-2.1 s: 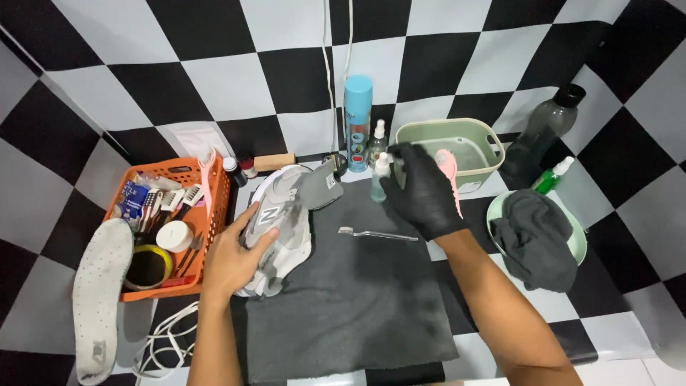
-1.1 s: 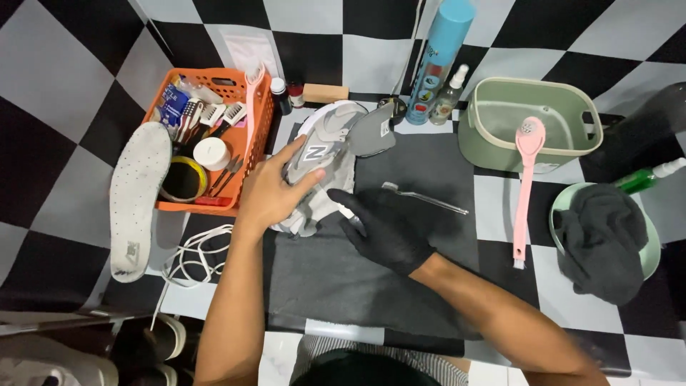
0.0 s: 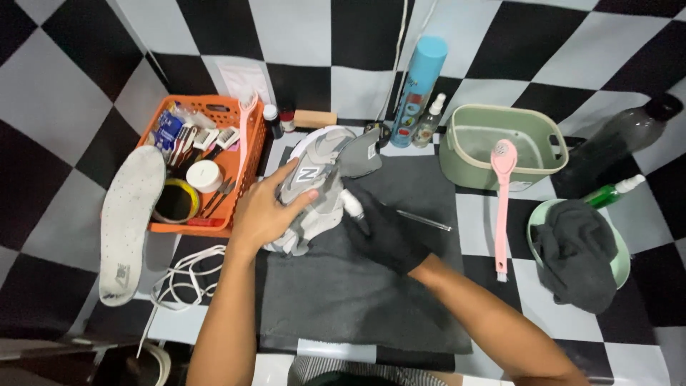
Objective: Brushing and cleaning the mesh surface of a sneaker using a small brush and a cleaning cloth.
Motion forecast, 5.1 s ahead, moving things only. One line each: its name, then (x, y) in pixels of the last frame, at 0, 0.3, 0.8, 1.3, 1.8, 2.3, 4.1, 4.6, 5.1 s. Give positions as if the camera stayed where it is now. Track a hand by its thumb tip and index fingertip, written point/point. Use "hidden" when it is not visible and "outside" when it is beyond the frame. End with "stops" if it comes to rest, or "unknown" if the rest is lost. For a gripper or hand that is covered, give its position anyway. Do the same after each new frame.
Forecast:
small spray bottle with pale blue liquid: (356, 212) (408, 166) (413, 172) stops
clear toothbrush: (418, 219) (418, 219) (418, 219) (406, 213) (440, 184) (552, 140) hidden hidden (555, 177)
right hand: (341, 218)/(343, 180) (393, 158)/(411, 127) (407, 174)/(435, 135) (413, 216)/(421, 203) (465, 191)/(457, 176) (566, 142)/(562, 157) unknown

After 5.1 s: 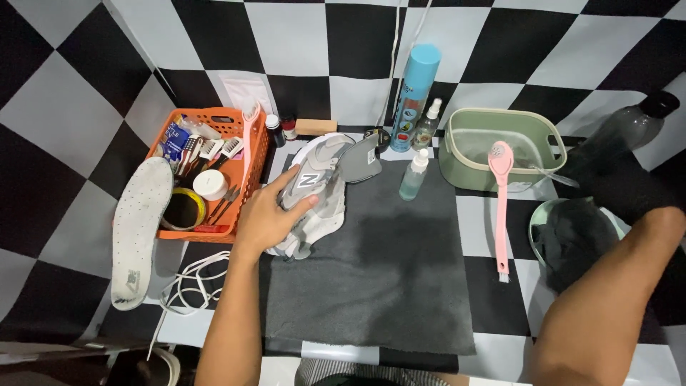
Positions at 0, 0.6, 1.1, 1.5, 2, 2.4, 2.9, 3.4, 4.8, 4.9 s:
clear toothbrush: (555, 176) (374, 211) (319, 246) (324, 243) (329, 239) (349, 225) hidden hidden (325, 243) (325, 243)
left hand: (319, 195)/(298, 166) (320, 201)/(297, 169) (322, 206)/(295, 168) (324, 207)/(296, 167) (324, 206)/(296, 166) (325, 206)/(297, 167) (325, 207)/(297, 169) (323, 205)/(294, 167) (322, 202)/(295, 168) (320, 200)/(294, 167)
right hand: (629, 160)/(631, 158) (396, 214)/(390, 207) (326, 244)/(330, 245) (337, 226)/(345, 231) (335, 245)/(344, 245) (349, 224)/(354, 230) (327, 248)/(330, 255) (333, 234)/(336, 237) (332, 258)/(343, 255) (353, 227)/(362, 238)

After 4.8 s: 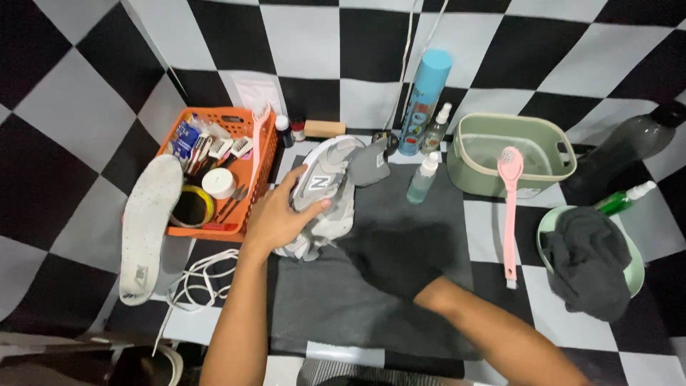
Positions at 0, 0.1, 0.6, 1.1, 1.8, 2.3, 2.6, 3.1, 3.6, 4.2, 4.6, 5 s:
clear toothbrush: (333, 243) (333, 243) (329, 242) (340, 233) (355, 221) hidden hidden hidden (328, 258) (326, 259) (340, 226) (327, 256)
left hand: (332, 202)/(306, 168) (331, 200)/(305, 166) (326, 194)/(302, 165) (324, 194)/(301, 166) (322, 192)/(300, 166) (323, 191)/(300, 165) (327, 197)/(302, 166) (338, 209)/(308, 169) stops
right hand: (340, 258)/(351, 256) (361, 228)/(370, 239) (357, 241)/(366, 251) (352, 257)/(356, 256) (357, 233)/(370, 240) (348, 243)/(358, 250) (340, 243)/(349, 251) (331, 252)/(334, 254) (323, 253)/(338, 256) (333, 252)/(339, 254) (349, 233)/(350, 237) (336, 245)/(334, 245)

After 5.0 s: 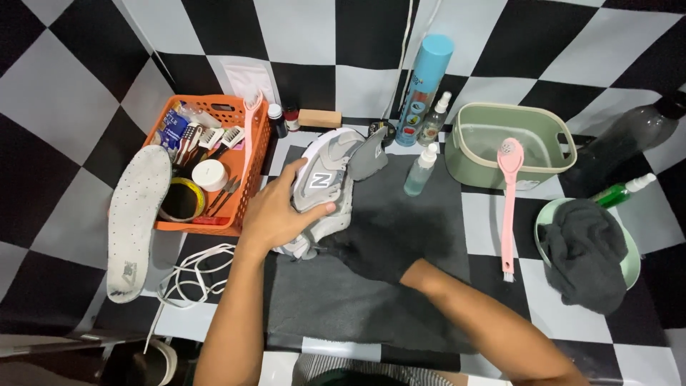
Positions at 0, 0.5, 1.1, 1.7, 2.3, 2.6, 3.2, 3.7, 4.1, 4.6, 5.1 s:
grey and white sneaker: (323, 191) (321, 190) (321, 192) (321, 191) (319, 190) (319, 188) (316, 193) (313, 198) (317, 197) (344, 203) (353, 203)
clear toothbrush: (322, 250) (324, 248) (328, 244) (331, 242) (333, 240) (334, 239) (367, 213) (366, 212) (357, 216) hidden hidden
left hand: (336, 207)/(303, 162) (335, 207)/(302, 162) (336, 208)/(303, 162) (335, 207)/(303, 162) (332, 203)/(302, 160) (331, 200)/(302, 159) (324, 186)/(291, 170) (330, 191)/(288, 164) (313, 178)/(286, 164) (302, 182)/(316, 169) (309, 201)/(303, 188)
right hand: (332, 239)/(329, 238) (343, 231)/(352, 234) (335, 244)/(334, 243) (344, 240)/(341, 230) (358, 228)/(364, 210) (357, 256)/(362, 237) (377, 216)/(377, 212) (366, 214)/(375, 211) (347, 230)/(351, 230) (346, 198)/(352, 221) (365, 194)/(373, 217)

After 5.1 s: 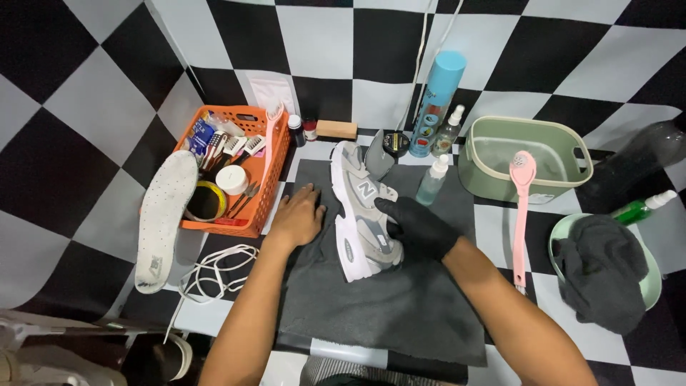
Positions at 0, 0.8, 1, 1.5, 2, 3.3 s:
grey and white sneaker: (364, 210) (334, 222) (321, 222) stops
clear toothbrush: hidden hidden (351, 233) (384, 231) hidden hidden
left hand: (322, 207)/(317, 195) (317, 148)/(323, 164) (309, 158)/(320, 169) (299, 161)/(318, 170) (305, 162)/(323, 174) (305, 159)/(323, 172)
right hand: (376, 202)/(383, 224) (339, 225)/(353, 243) (356, 238)/(352, 229) (384, 236)/(384, 219) (370, 252)/(378, 250) (367, 252)/(374, 247)

